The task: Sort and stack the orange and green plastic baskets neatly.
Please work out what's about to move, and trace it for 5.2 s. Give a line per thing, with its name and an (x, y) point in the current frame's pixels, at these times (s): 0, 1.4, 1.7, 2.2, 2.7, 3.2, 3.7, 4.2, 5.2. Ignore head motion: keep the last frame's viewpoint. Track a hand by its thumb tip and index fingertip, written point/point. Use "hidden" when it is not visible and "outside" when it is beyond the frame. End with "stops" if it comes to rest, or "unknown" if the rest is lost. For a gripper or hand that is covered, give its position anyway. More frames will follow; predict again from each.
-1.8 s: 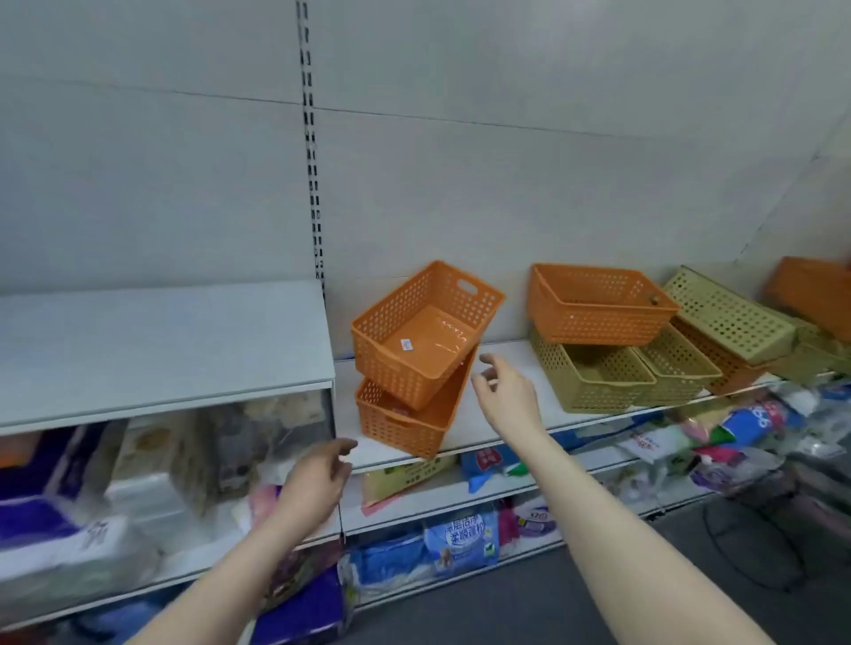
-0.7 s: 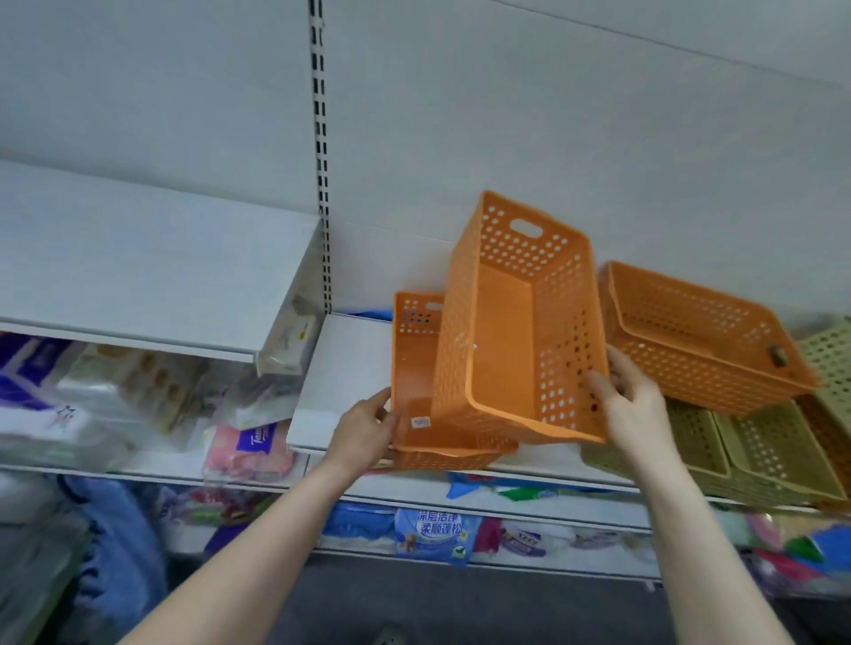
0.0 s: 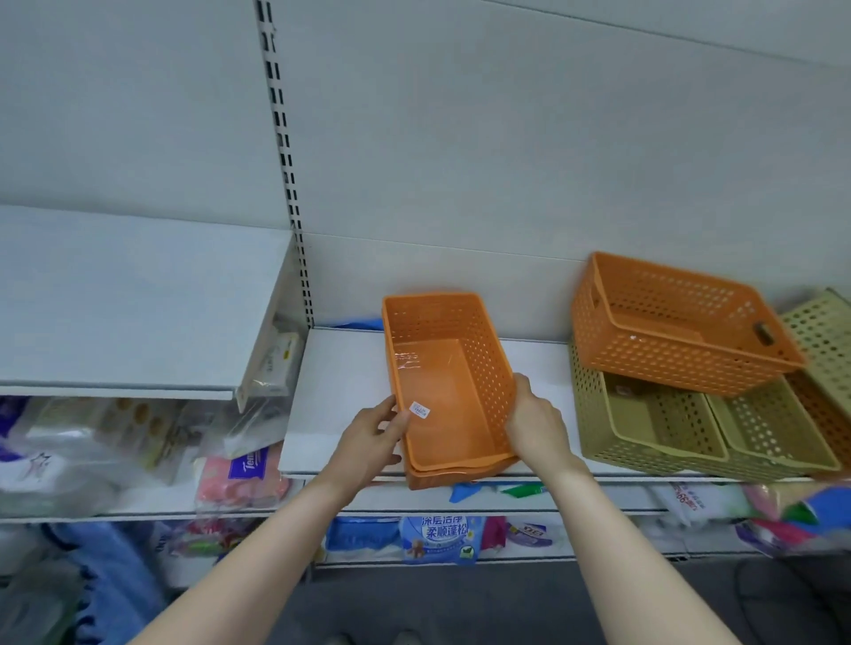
orange plastic basket: (447, 382) (527, 375) (527, 375) hidden hidden hidden hidden hidden hidden
orange plastic basket: (455, 476) (475, 473) (475, 473) (475, 473) (487, 479) (503, 479) stops
orange plastic basket: (681, 326) (651, 364) (598, 331) (476, 363) (481, 383) (484, 344) stops
green plastic basket: (645, 423) (645, 423) (645, 423) (645, 423) (645, 423) (645, 423) (662, 390) (709, 410) (739, 489)
green plastic basket: (771, 428) (771, 428) (771, 428) (771, 428) (771, 428) (771, 428) (734, 398) (790, 317) (705, 401)
left hand: (415, 402)/(411, 394) (631, 308)/(632, 312) (496, 327)/(490, 300) (427, 367)/(440, 373) (464, 365)/(456, 366) (553, 381)/(565, 342) (612, 428)/(594, 377) (664, 430)/(673, 407) (677, 412)/(668, 403)
right hand: (516, 404)/(511, 388) (743, 356)/(734, 347) (693, 330)/(686, 303) (554, 349)/(544, 339) (550, 367)/(548, 354) (759, 426)/(775, 404) (803, 426)/(797, 415) outside (792, 437)/(768, 403)

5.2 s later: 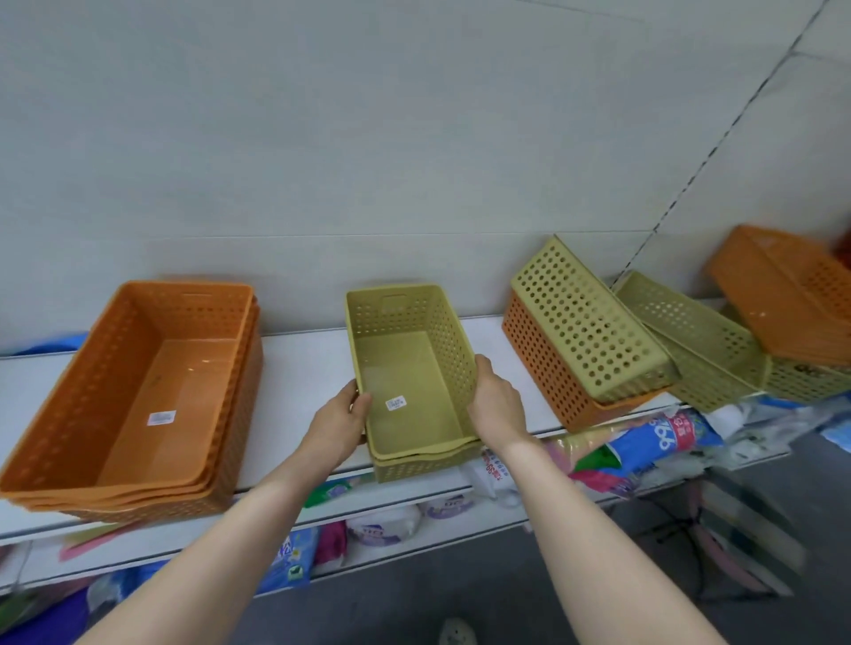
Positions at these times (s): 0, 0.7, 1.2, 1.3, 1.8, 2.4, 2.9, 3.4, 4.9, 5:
green plastic basket: (425, 465) hidden hidden hidden hidden hidden (449, 468) (449, 468) (460, 472) (461, 469)
green plastic basket: (589, 321) (589, 321) (619, 322) (626, 319) (603, 319) (526, 292) (283, 278) (231, 313) (440, 361) (443, 360)
green plastic basket: (691, 339) (691, 339) (690, 334) (695, 335) (650, 346) (685, 257) (467, 289) (426, 355) hidden hidden
left hand: (366, 391)/(373, 381) (568, 336)/(539, 309) (639, 314)/(570, 287) (631, 306)/(570, 280) (579, 312)/(589, 296) (483, 319)/(500, 296) (212, 356)/(217, 306) (142, 385)/(140, 335) (390, 393)/(407, 400) (390, 391)/(403, 400)
right hand: (495, 396)/(481, 363) (665, 325)/(658, 319) (704, 362)/(688, 359) (694, 358)/(678, 361) (720, 357)/(711, 351) (793, 260)/(784, 253) (549, 298)/(542, 300) (505, 358)/(492, 355) (496, 350)/(483, 319) (492, 344)/(481, 323)

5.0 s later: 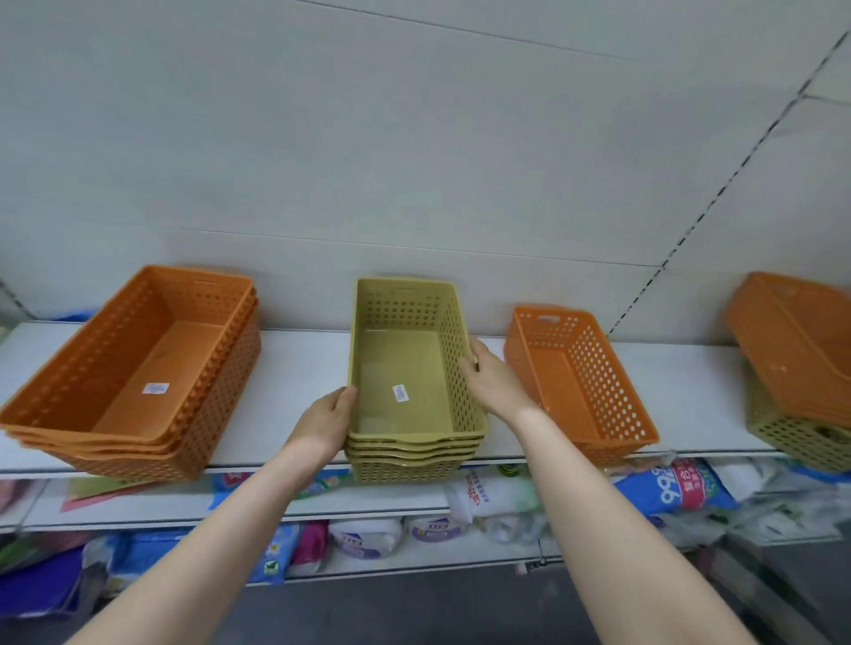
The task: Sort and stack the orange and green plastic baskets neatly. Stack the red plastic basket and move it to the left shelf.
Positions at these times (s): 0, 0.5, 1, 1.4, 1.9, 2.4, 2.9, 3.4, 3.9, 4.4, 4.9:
orange plastic basket: (160, 465) (160, 465) (160, 465) (160, 465) (179, 467) (204, 469) (228, 474) hidden hidden hidden hidden
orange plastic basket: (140, 362) (140, 362) (140, 362) (140, 362) (227, 419) (268, 447) hidden hidden hidden hidden hidden
orange plastic basket: (578, 383) (572, 384) (572, 311) (339, 250) (152, 297) (161, 323) (174, 352) (181, 453) outside (703, 611) (665, 401)
left hand: (352, 387)/(367, 399) (508, 420)/(471, 380) (472, 402)/(450, 378) (125, 349)/(119, 319) (13, 335)/(72, 375) (7, 309)/(103, 341) (83, 334)/(112, 329) (85, 461)/(83, 408) outside (661, 609)/(646, 529) (639, 387)/(627, 356)
right hand: (462, 357)/(458, 337) (631, 399)/(639, 388) (640, 335)/(636, 334) (395, 273)/(399, 266) (215, 308)/(211, 314) (217, 336)/(225, 338) (191, 361)/(215, 339) (245, 498)/(243, 427) outside outside/(779, 600) (736, 416)/(714, 389)

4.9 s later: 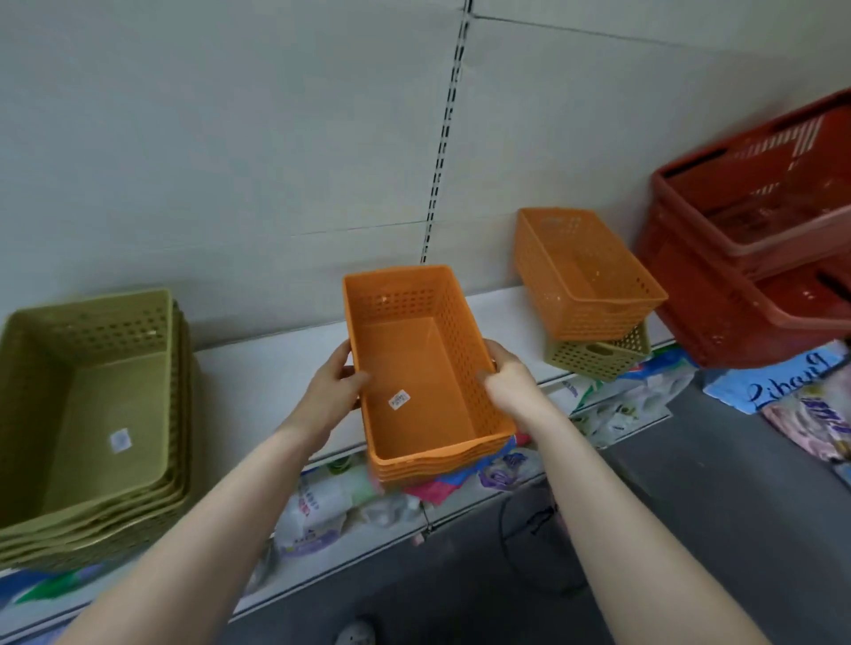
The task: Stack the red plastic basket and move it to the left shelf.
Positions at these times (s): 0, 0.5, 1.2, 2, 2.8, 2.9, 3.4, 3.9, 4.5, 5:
orange plastic basket: (423, 370) (436, 341) (440, 338) (473, 395) hidden hidden hidden hidden hidden hidden
orange plastic basket: (585, 273) (585, 273) (545, 273) (437, 320) (447, 328) stops
green plastic basket: (90, 419) (90, 419) (90, 419) (90, 419) (90, 419) (90, 419) (89, 422) (244, 532) outside (745, 292)
left hand: (373, 368)/(367, 334) (383, 324)/(384, 313) (391, 323)/(391, 310) (395, 314)/(400, 327) (71, 420)/(52, 380) outside outside/(16, 418) (123, 565)/(136, 512) (602, 630)/(581, 570) (690, 266)/(679, 266)
right hand: (480, 371)/(464, 346) (518, 285)/(508, 275) (610, 270)/(604, 253) (508, 299)/(498, 290) (272, 350)/(258, 321) (170, 384)/(181, 350) (142, 423)/(145, 368) (333, 536)/(309, 463) outside/(712, 585) (816, 324)/(814, 276)

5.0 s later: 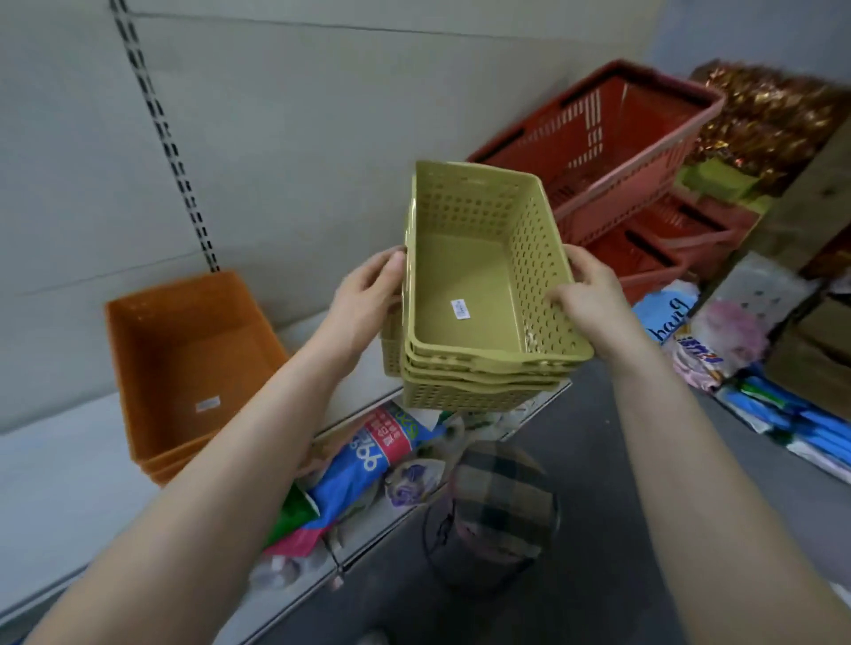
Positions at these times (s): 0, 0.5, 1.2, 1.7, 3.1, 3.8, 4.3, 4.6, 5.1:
green plastic basket: (485, 273) (441, 264) (385, 306) (383, 306) (324, 317) stops
green plastic basket: (392, 343) (392, 343) (427, 369) (424, 372) hidden hidden hidden hidden hidden
red shopping basket: (612, 146) (612, 146) (612, 146) (612, 146) (632, 146) (609, 165) (600, 209) (605, 221) (615, 209)
red shopping basket: (632, 266) (632, 266) (632, 266) (632, 266) (630, 252) (572, 287) (579, 294) (575, 310) (562, 306)
left hand: (405, 259)/(414, 259) (376, 273)/(383, 300) (375, 305)/(370, 299) (385, 300)/(372, 283) (565, 269)/(555, 262) (503, 274)/(474, 269) (499, 236)/(510, 246) (548, 255)/(506, 256) (506, 252)/(478, 243)
right hand: (552, 293)/(545, 245) (493, 261)/(486, 237) (428, 280)/(418, 259) (442, 259)/(438, 268) (679, 127)/(677, 128) (652, 169)/(644, 163) (625, 215)/(611, 225) (615, 241)/(619, 234) (607, 229)/(608, 235)

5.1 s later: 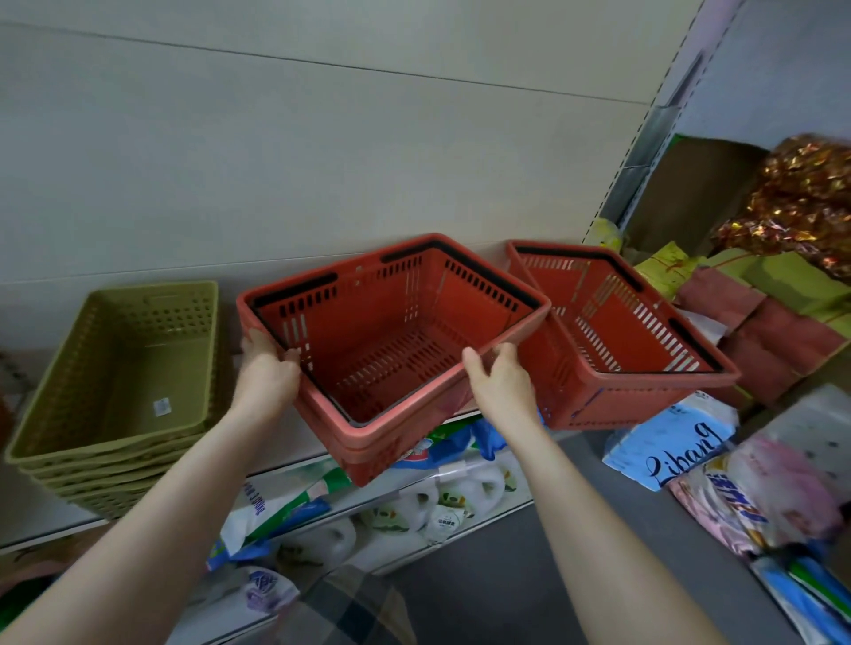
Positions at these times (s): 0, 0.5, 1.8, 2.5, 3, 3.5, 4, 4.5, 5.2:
red shopping basket: (392, 339) (521, 337) (521, 337) (521, 337) (521, 337) hidden hidden hidden hidden
red shopping basket: (366, 452) hidden (446, 416) (446, 416) (446, 416) (452, 419) hidden hidden hidden
red shopping basket: (614, 332) (611, 329) (648, 192) (445, 183) (440, 291) (432, 320) (451, 355) (477, 451) outside
left hand: (296, 356)/(273, 334) (571, 311)/(568, 304) (480, 236)/(411, 202) (293, 250)/(285, 260) (317, 333)/(305, 332) (318, 362)/(282, 337) (353, 367)/(297, 318) (379, 406)/(369, 404) outside/(379, 638)
right hand: (470, 349)/(489, 354) (672, 311)/(693, 295) (737, 112)/(733, 88) (613, 182)/(599, 188) (562, 252)/(555, 262) (535, 294)/(558, 286) (503, 372)/(500, 349) (536, 402)/(528, 377) (562, 500)/(542, 489)

